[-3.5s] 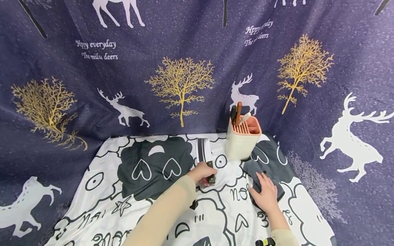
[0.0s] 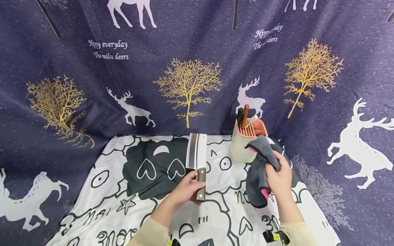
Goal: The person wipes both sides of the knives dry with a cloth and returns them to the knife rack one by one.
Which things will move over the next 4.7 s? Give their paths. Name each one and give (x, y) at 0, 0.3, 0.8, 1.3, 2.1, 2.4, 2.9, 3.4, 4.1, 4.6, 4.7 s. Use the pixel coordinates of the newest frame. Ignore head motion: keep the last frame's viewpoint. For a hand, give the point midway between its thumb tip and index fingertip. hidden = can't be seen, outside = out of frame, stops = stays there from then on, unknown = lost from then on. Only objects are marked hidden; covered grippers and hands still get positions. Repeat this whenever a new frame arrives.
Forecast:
steel cleaver with wooden handle: (198, 163) (199, 165) (203, 167) (205, 168) (205, 173) (206, 175) (210, 177) (203, 171) (205, 171) (205, 176) (205, 176)
dark gray cloth with pink underside: (260, 169) (239, 150) (205, 156) (197, 165) (200, 158) (205, 152) (223, 150) (221, 155) (210, 173) (215, 169) (216, 168)
left hand: (204, 183) (206, 185) (208, 188) (211, 189) (213, 195) (213, 199) (213, 201) (209, 193) (212, 191) (212, 199) (212, 200)
right hand: (270, 157) (242, 143) (206, 153) (196, 168) (201, 156) (206, 150) (219, 140) (216, 145) (197, 173) (200, 164) (201, 162)

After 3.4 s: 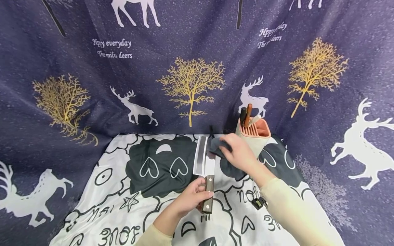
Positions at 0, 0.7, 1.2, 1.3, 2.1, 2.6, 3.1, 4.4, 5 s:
steel cleaver with wooden handle: (206, 170) (208, 170) (208, 175) (208, 175) (213, 178) (203, 173) (201, 174) (205, 178) (203, 175)
dark gray cloth with pink underside: (224, 154) (212, 172) (217, 168) (219, 167) (228, 159) (228, 153) (209, 175) (217, 161) (227, 157)
left hand: (212, 192) (215, 190) (215, 198) (215, 199) (215, 204) (207, 196) (206, 195) (208, 202) (207, 200)
right hand: (219, 144) (200, 172) (203, 163) (204, 161) (219, 145) (220, 140) (198, 170) (211, 149) (220, 141)

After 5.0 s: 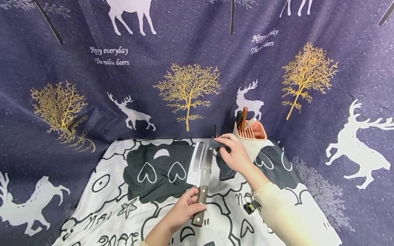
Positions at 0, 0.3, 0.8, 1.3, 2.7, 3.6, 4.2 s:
dark gray cloth with pink underside: (223, 159) (207, 173) (196, 179) (205, 173) (227, 148) (211, 178) (218, 173)
left hand: (205, 202) (206, 197) (204, 197) (205, 203) (205, 204) (208, 188) (209, 194)
right hand: (217, 144) (198, 161) (190, 176) (195, 167) (228, 133) (196, 168) (198, 158)

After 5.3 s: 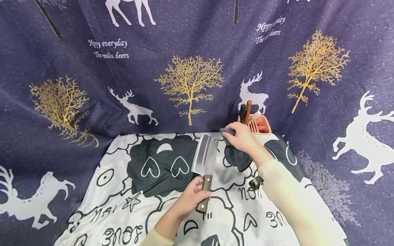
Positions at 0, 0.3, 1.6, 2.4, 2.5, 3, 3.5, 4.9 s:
steel cleaver with wooden handle: (204, 169) (206, 165) (206, 170) (207, 172) (206, 171) (207, 170) (205, 173) (211, 180)
dark gray cloth with pink underside: (235, 150) (227, 169) (219, 164) (224, 170) (224, 173) (222, 186) (222, 178) (234, 163)
left hand: (209, 190) (211, 186) (209, 193) (211, 194) (211, 193) (210, 189) (208, 195) (209, 205)
right hand: (223, 133) (209, 150) (202, 149) (205, 154) (204, 156) (191, 170) (195, 161) (218, 144)

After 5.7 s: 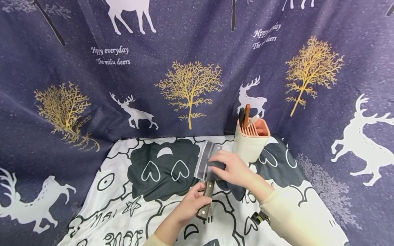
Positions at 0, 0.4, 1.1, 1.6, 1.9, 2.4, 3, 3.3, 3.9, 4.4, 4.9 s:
steel cleaver with wooden handle: (206, 175) (208, 177) (208, 180) (210, 182) (210, 182) (205, 181) (201, 180) (198, 182) (200, 184) (203, 183) (200, 176)
dark gray cloth with pink underside: (229, 181) (222, 190) (223, 182) (228, 178) (229, 179) (231, 180) (218, 187) (210, 194) (218, 184) (226, 181) (222, 189)
left hand: (211, 196) (212, 199) (212, 202) (212, 205) (211, 207) (206, 207) (206, 201) (204, 202) (204, 207) (206, 206) (204, 198)
right hand: (208, 166) (200, 173) (204, 160) (215, 156) (220, 156) (228, 155) (201, 166) (188, 179) (199, 166) (212, 160) (205, 171)

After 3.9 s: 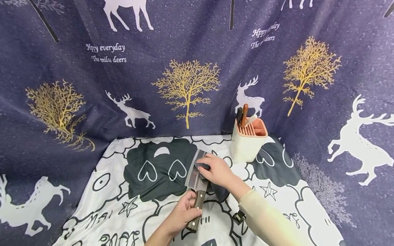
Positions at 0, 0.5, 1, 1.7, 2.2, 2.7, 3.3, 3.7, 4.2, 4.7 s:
steel cleaver with wooden handle: (198, 184) (201, 183) (198, 176) (197, 175) (197, 177) (199, 179) (203, 179) (202, 179) (203, 186) (204, 187)
dark gray cloth with pink underside: (215, 184) (223, 181) (220, 189) (217, 194) (218, 197) (220, 196) (212, 197) (213, 196) (222, 183) (226, 178)
left hand: (201, 207) (204, 207) (202, 199) (202, 200) (203, 199) (206, 199) (207, 200) (206, 203) (208, 211) (207, 213)
right hand: (196, 166) (210, 160) (203, 172) (199, 177) (199, 180) (198, 176) (188, 179) (188, 179) (203, 164) (212, 157)

